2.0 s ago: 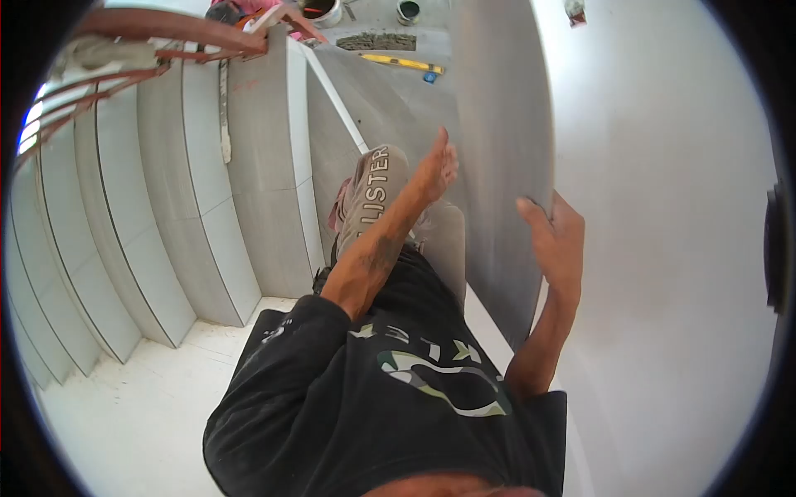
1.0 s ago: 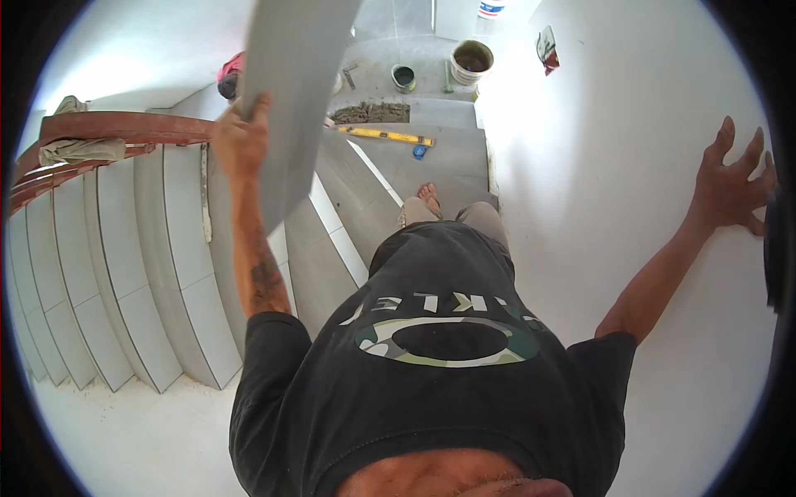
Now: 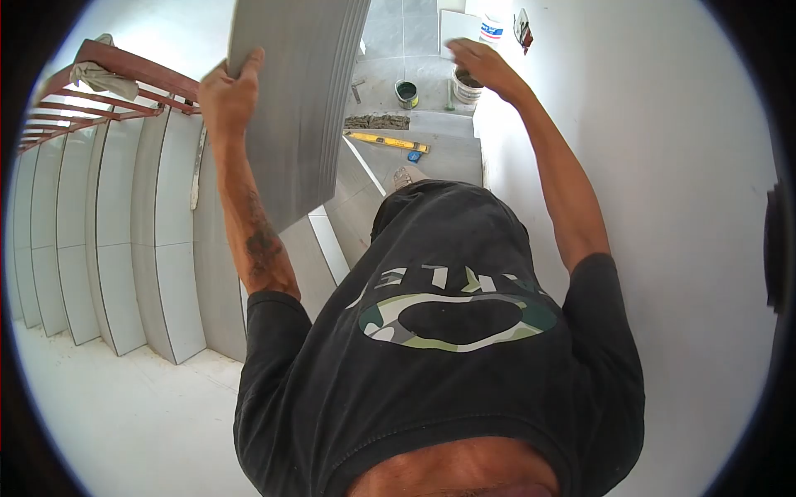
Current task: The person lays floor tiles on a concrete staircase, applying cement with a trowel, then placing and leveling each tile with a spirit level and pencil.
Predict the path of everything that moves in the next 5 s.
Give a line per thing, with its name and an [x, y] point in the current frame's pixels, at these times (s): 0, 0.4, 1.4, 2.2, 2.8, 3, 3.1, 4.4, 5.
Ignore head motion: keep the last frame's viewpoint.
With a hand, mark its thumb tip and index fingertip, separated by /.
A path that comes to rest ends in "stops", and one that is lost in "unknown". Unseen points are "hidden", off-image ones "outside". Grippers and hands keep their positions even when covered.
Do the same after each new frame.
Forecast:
large gray rectangular tile: [292, 99] [307, 140] outside [368, 139] [381, 121] [368, 39] [393, 13] [445, 42] [444, 14]
left hand: [260, 47]/[250, 63] [237, 58]/[232, 50] outside [335, 156]/[357, 149] [360, 131]/[377, 142] [349, 125]/[353, 138] [334, 144]/[339, 155] [266, 80]/[248, 76] [268, 78]/[253, 76]
right hand: [456, 52]/[450, 45] [373, 26]/[362, 36] outside [353, 107]/[366, 109] [395, 95]/[401, 95] [409, 53]/[419, 53] [422, 21]/[435, 24] [453, 37]/[460, 40] [449, 7]/[459, 12]

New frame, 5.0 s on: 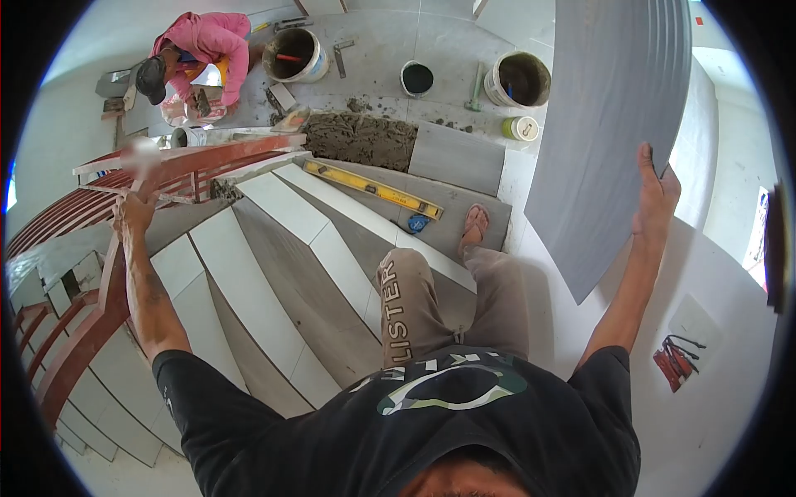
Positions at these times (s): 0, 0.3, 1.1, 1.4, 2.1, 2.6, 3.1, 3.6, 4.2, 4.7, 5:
large gray rectangular tile: [609, 124] [623, 107] outside outside outside [270, 26] [374, 72] [374, 116] [367, 138] [368, 140] [384, 139]
left hand: [156, 195]/[129, 193] [156, 192]/[128, 192] [225, 120]/[206, 135] [211, 140]/[209, 155] [305, 118]/[315, 127] [365, 69]/[373, 64] [454, 112]/[470, 116] [439, 148]/[447, 142] [419, 172]/[426, 168] stops
right hand: [640, 142]/[642, 145] [666, 116]/[668, 120] outside outside outside outside [307, 29]/[313, 38] [330, 84]/[339, 87] [326, 106]/[335, 110] [327, 110]/[336, 112] unknown

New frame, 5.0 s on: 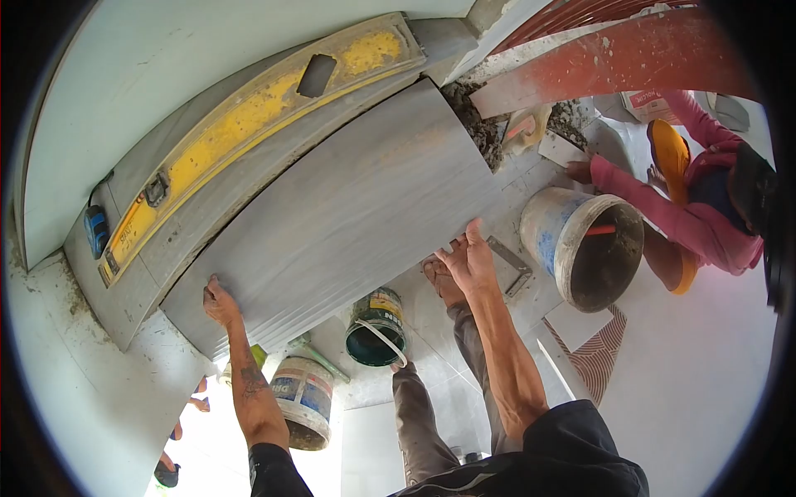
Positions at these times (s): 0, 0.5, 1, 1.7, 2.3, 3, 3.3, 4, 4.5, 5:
large gray rectangular tile: [338, 217] [338, 215] [310, 238] [291, 255] [290, 258] [284, 270] [292, 257] stops
left hand: [212, 277]/[217, 279] [212, 274]/[219, 276] [214, 276]/[220, 278] [221, 275]/[218, 279] [229, 278]/[222, 278] [275, 332]/[280, 331] [343, 379]/[328, 364] outside outside outside

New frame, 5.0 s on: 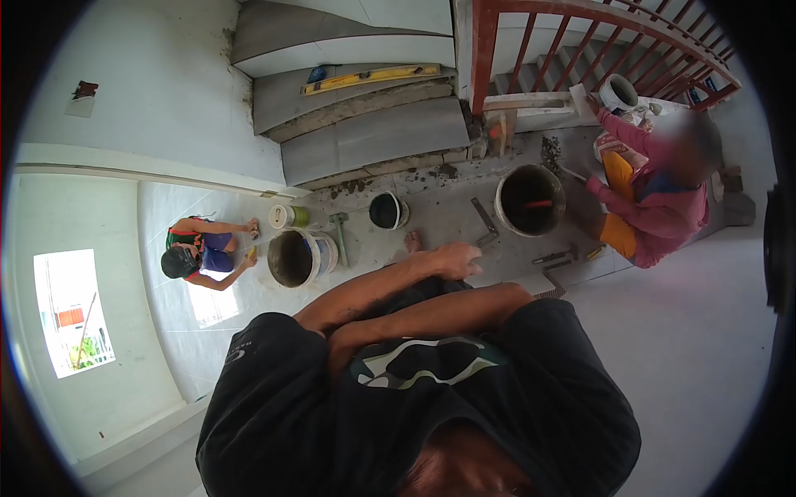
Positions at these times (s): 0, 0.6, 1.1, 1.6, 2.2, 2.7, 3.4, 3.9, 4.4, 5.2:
left hand: [480, 272]/[479, 257] [502, 280]/[503, 262] [503, 278]/[504, 261] [400, 282]/[397, 270] [355, 259]/[357, 267] [346, 167]/[346, 164] [348, 77]/[346, 74] [347, 78]/[348, 76] [367, 126]/[364, 124] [362, 205]/[359, 200]
right hand: [334, 381]/[323, 382] [346, 379]/[336, 378] [346, 380]/[335, 377] [464, 295]/[450, 287] [456, 294]/[444, 294] [415, 295]/[412, 301] [448, 204]/[451, 214] [452, 210]/[455, 213] [432, 222]/[427, 238] [483, 240]/[490, 248]

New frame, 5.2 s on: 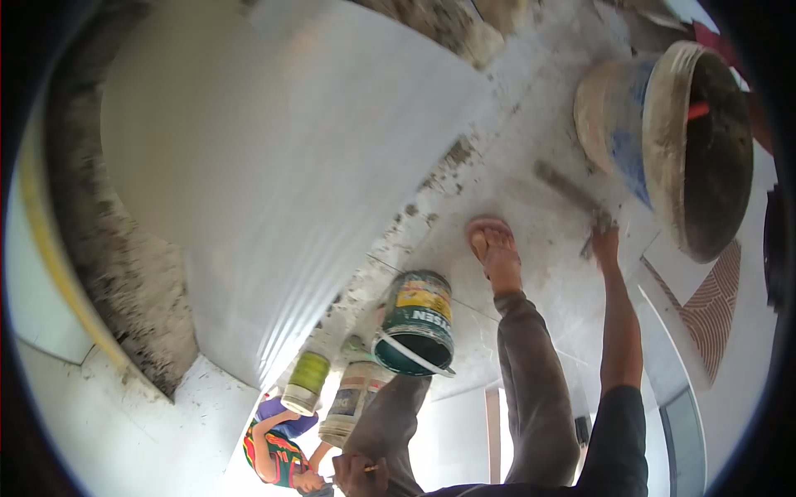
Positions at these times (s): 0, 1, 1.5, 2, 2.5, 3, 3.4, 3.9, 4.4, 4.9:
metal try square: [576, 199] [172, 479] [286, 21] [314, 1] [325, 6] [298, 49] [511, 91] [320, 35] [315, 24] [309, 38]
yellow pencil: [363, 470] [150, 475] [233, 163] [248, 158] [251, 156] [245, 194] [193, 329] [290, 131] [273, 120] [284, 138]
left hand: [384, 461]/[372, 463] [121, 479]/[144, 434] [273, 135]/[243, 104] [286, 124]/[257, 102] [287, 123]/[259, 106] [275, 170]/[249, 151] [191, 317]/[215, 250] [310, 116]/[309, 111] [297, 117]/[277, 92] [302, 151]/[275, 106]
right hand: [593, 225]/[607, 224] [366, 383]/[394, 313] outside outside outside [426, 28]/outside [527, 197]/[518, 196] [335, 199]/[341, 134] [344, 179]/[342, 124] [371, 78]/outside

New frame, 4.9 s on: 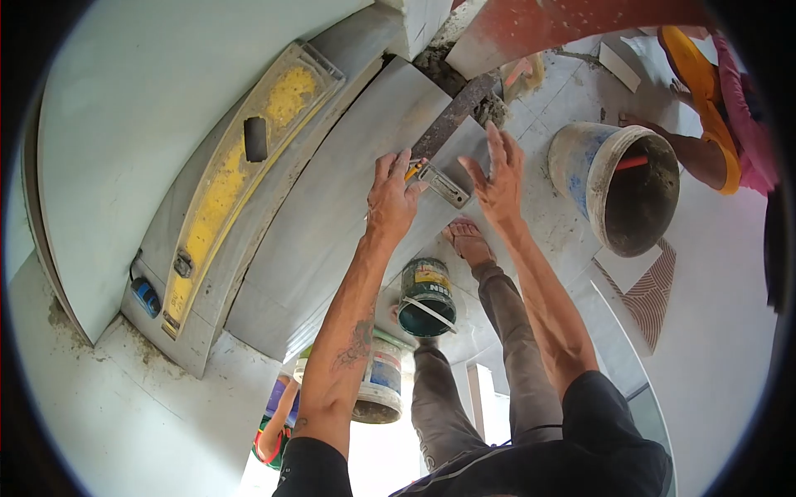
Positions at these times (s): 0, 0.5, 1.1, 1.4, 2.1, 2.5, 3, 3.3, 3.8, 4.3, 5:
right hand: [466, 156]/[492, 125] [436, 157]/[458, 124] [432, 159]/[456, 126] [439, 160]/[462, 125] [441, 160]/[467, 125] [439, 159]/[465, 125] stops

